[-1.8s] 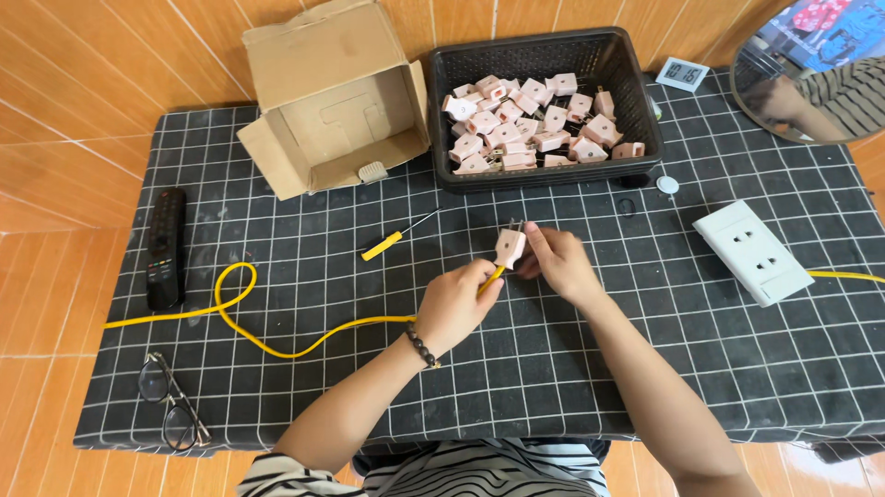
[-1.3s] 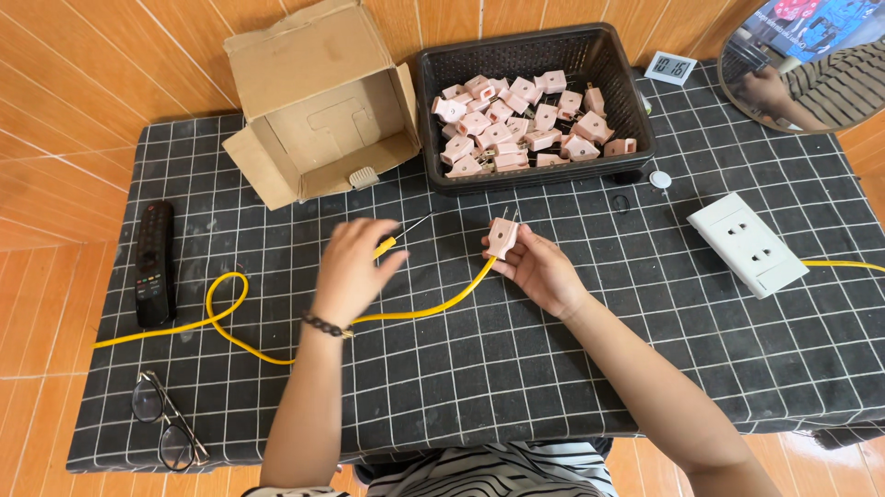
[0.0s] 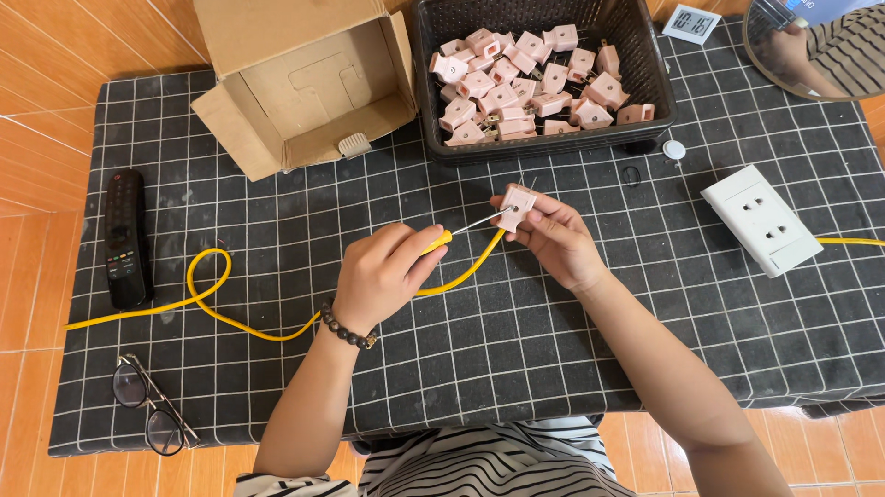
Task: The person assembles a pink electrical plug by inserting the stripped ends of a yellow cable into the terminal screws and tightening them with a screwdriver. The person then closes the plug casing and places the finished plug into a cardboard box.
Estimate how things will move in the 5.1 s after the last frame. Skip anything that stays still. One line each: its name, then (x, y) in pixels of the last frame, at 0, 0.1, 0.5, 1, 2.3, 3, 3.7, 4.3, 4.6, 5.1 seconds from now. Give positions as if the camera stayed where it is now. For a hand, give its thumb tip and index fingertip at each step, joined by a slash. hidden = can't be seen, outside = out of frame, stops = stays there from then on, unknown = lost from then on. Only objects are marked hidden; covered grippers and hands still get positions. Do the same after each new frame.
pink plug casing, main half: (516, 207) (515, 208) (516, 208) (517, 213) (522, 223) (518, 224) (524, 222) (518, 223) (522, 222) (516, 228)
left hand: (437, 245)/(440, 233) (439, 246)/(442, 235) (440, 249)/(441, 236) (426, 238)/(442, 221) (420, 225)/(434, 229) (430, 237)/(436, 219) (440, 253)/(440, 214) (425, 229)/(438, 232) (432, 237)/(441, 223) (418, 224)/(429, 227)
right hand: (532, 215)/(507, 186) (531, 215)/(507, 185) (524, 217)/(509, 186) (515, 228)/(516, 192) (511, 239)/(519, 205) (510, 236)/(516, 202) (513, 236)/(520, 202) (504, 240)/(515, 204) (508, 236)/(519, 201) (500, 243)/(510, 207)

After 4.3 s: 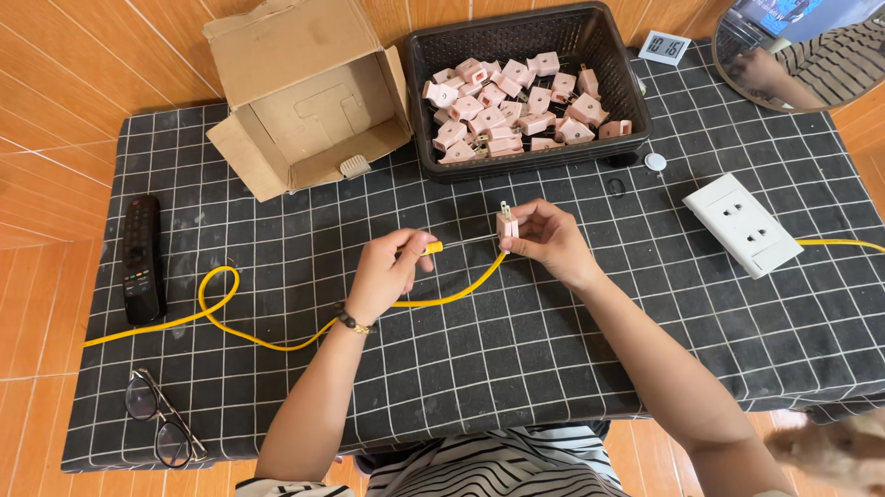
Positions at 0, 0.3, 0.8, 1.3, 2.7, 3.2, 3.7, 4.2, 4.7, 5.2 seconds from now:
yellow-handled screwdriver: (436, 247) (438, 241) (433, 247) (438, 245) (438, 241) (438, 237) (473, 287) (467, 284) stops
pink plug casing, main half: (507, 228) (512, 228) (511, 232) (518, 228) (526, 222) (527, 227) (526, 230) (549, 200) (535, 209) (551, 203)
pink plug casing, cover half: hidden hidden hidden hidden (516, 216) (483, 222) stops
metal plug prong: hidden hidden hidden hidden hidden (517, 204) (512, 208) (496, 195) stops
left hand: (422, 237)/(435, 240) (429, 245)/(437, 231) (416, 233)/(426, 237) (432, 244)/(435, 236) (429, 236)/(432, 234) (431, 237)/(431, 230) (474, 294)/(471, 280) (467, 285)/(466, 273) stops
right hand: (498, 246)/(506, 213) (501, 243)/(511, 211) (494, 250)/(502, 217) (498, 247)/(506, 214) (502, 225)/(505, 212) (508, 218)/(509, 214) (512, 219)/(510, 207) (534, 194)/(540, 184) (521, 214)/(526, 200) (543, 206)/(558, 177)

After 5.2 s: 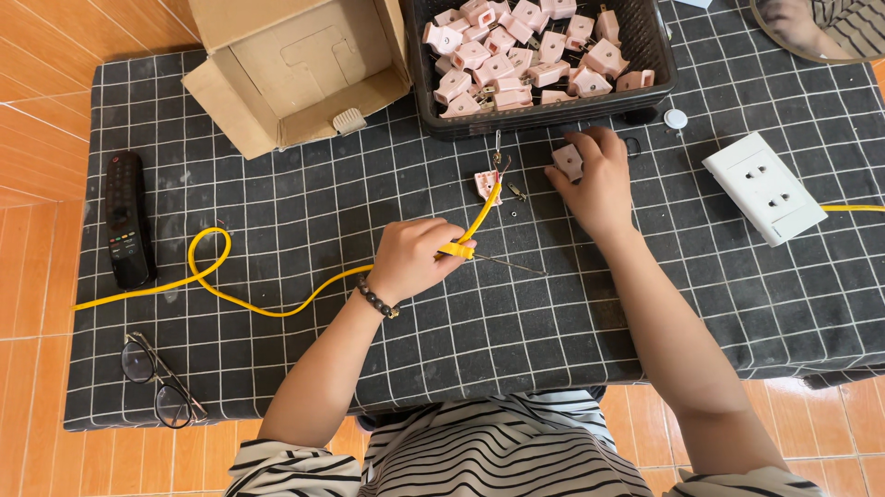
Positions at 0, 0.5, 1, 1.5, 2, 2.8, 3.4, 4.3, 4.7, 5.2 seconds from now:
yellow-handled screwdriver: (466, 253) (466, 254) (467, 255) (468, 255) (469, 254) (475, 265) (457, 229) (445, 211) (453, 207) (449, 214)
pink plug casing, main half: (567, 162) (599, 143) stops
pink plug casing, cover half: (485, 185) (484, 187) (547, 172) (573, 149) stops
metal plug prong: (498, 149) (498, 147) (501, 149) (500, 148) (501, 149) (517, 172) (524, 180) stops
metal plug prong: (516, 192) (516, 192) (516, 192) (516, 192) (488, 192) stops
left hand: (469, 247)/(464, 239) (470, 246)/(463, 240) (472, 246)/(464, 240) (472, 244)/(463, 241) (472, 246)/(465, 239) (475, 264)/(473, 253) (459, 237)/(459, 220) (439, 218)/(443, 204) (436, 215)/(451, 208) (441, 216)/(456, 201)
right hand: (551, 167)/(569, 135) (489, 215)/(481, 168) (543, 194)/(541, 161) (526, 212)/(522, 185) (494, 207)/(492, 197) (536, 170)/(517, 168) (531, 178)/(519, 174) (527, 181)/(519, 179) (524, 184)/(522, 181) (520, 184)/(520, 180)

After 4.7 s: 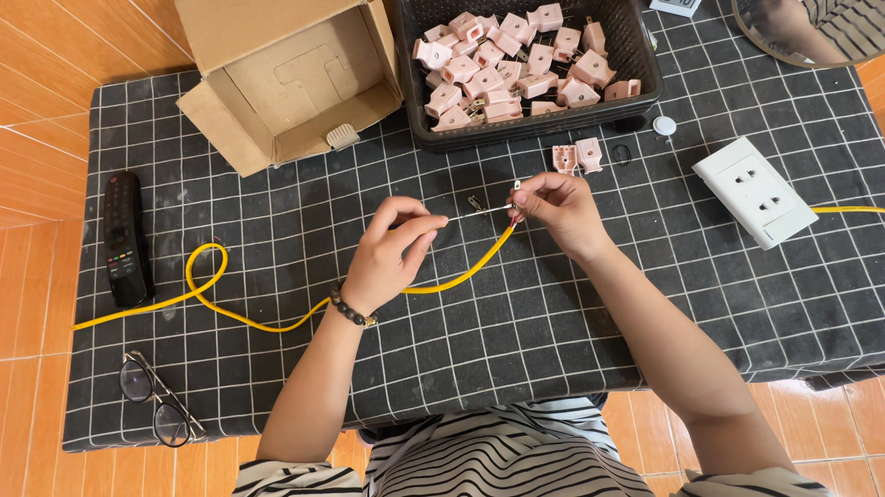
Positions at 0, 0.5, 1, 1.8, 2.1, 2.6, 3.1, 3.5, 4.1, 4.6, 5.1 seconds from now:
yellow cable: (312, 311) (312, 309) (311, 312) (313, 309) (311, 310) (310, 310) (294, 309) stops
yellow-handled screwdriver: (445, 221) (442, 227) (441, 225) (472, 265) (472, 265) (469, 263) (404, 206) (389, 195) (449, 270) stops
metal plug prong: (514, 197) (515, 196) (515, 193) (517, 188) (517, 189) (521, 184) (519, 187) (515, 192) (482, 243) (485, 250) (483, 243)
left hand: (429, 229)/(444, 222) (434, 229)/(448, 215) (439, 231)/(445, 209) (476, 272)/(473, 260) (474, 271)/(473, 259) (468, 265)/(469, 254) (408, 213)/(400, 210) (396, 202)/(384, 201) (458, 242)/(474, 235) (465, 250)/(477, 246) (466, 250)/(477, 242)
right hand: (516, 195)/(514, 192) (513, 195)/(513, 192) (513, 192)/(513, 187) (520, 183)/(517, 185) (522, 182)/(519, 183) (527, 178)/(523, 181) (525, 179)/(522, 181) (521, 184)/(518, 186) (484, 242)/(477, 229) (499, 225)/(494, 207) (589, 181)/(575, 140)

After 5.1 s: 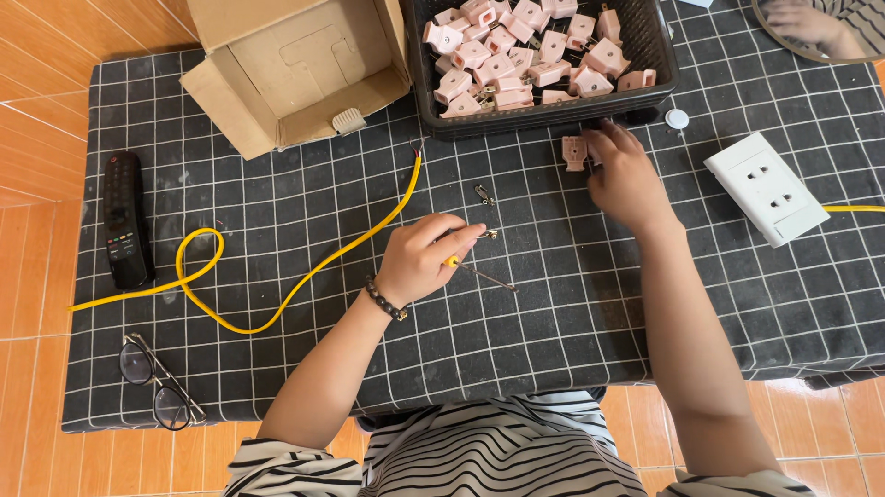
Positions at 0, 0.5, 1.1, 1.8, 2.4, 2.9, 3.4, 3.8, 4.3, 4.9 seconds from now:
yellow-handled screwdriver: (454, 261) (448, 260) (445, 255) (450, 252) (441, 252) (428, 205) (458, 211) (464, 225) (464, 223) (462, 215)
pink plug casing, main half: (593, 146) (549, 165) (491, 227) (496, 227) (502, 228) (535, 175) (533, 176) (530, 179) stops
metal plug prong: (489, 233) (486, 229) (479, 222) (481, 223) (481, 220) (525, 165) (523, 167) (519, 169) stops
left hand: (473, 240)/(484, 232) (467, 235)/(480, 226) (464, 229)/(474, 219) (464, 231)/(473, 224) (465, 233)/(465, 212) (436, 225)/(426, 199) (452, 227)/(458, 204) (461, 235)/(464, 219) (461, 231)/(463, 217) (460, 224)/(465, 210)
right hand: (598, 173)/(585, 131) (556, 170)/(547, 143) (492, 229)/(471, 218) (485, 231)/(474, 222) (489, 230)/(482, 226) (533, 171)/(527, 171) (528, 172)/(525, 170) (524, 180)/(522, 173) (521, 184)/(520, 171) (522, 188)/(528, 176)

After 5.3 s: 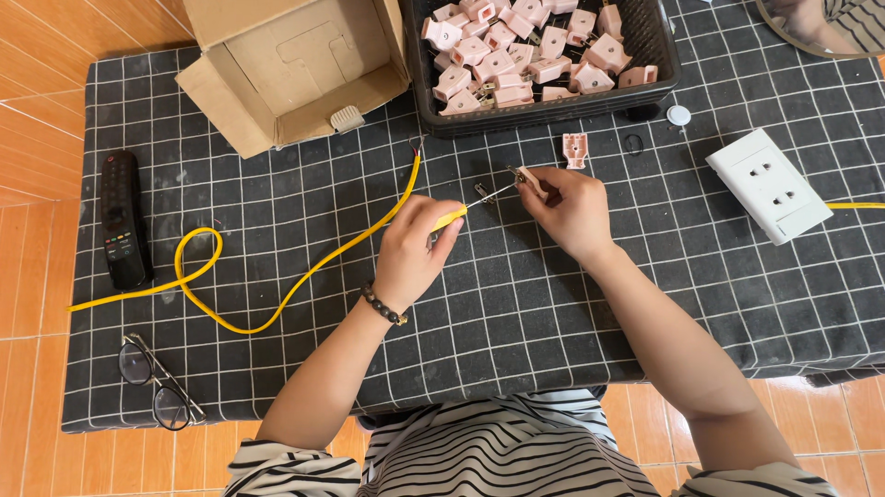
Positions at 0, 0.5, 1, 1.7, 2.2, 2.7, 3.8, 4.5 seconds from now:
yellow-handled screwdriver: (459, 211) (455, 212) (457, 213) (458, 214) (458, 215) (458, 213) (464, 209) (443, 219)
left hand: (458, 219)/(459, 207) (450, 216)/(449, 201) (455, 219)/(462, 204) (462, 221)/(460, 191) (450, 217)/(449, 189) (453, 217)/(453, 191) (455, 220)/(468, 212) (448, 221)/(453, 208)
right hand: (524, 187)/(527, 176) (520, 192)/(522, 182) (522, 190)/(525, 179) (520, 191)/(523, 180) (520, 192)/(523, 181) (520, 192)/(522, 181) (519, 193)/(520, 182) (519, 182)/(504, 188)

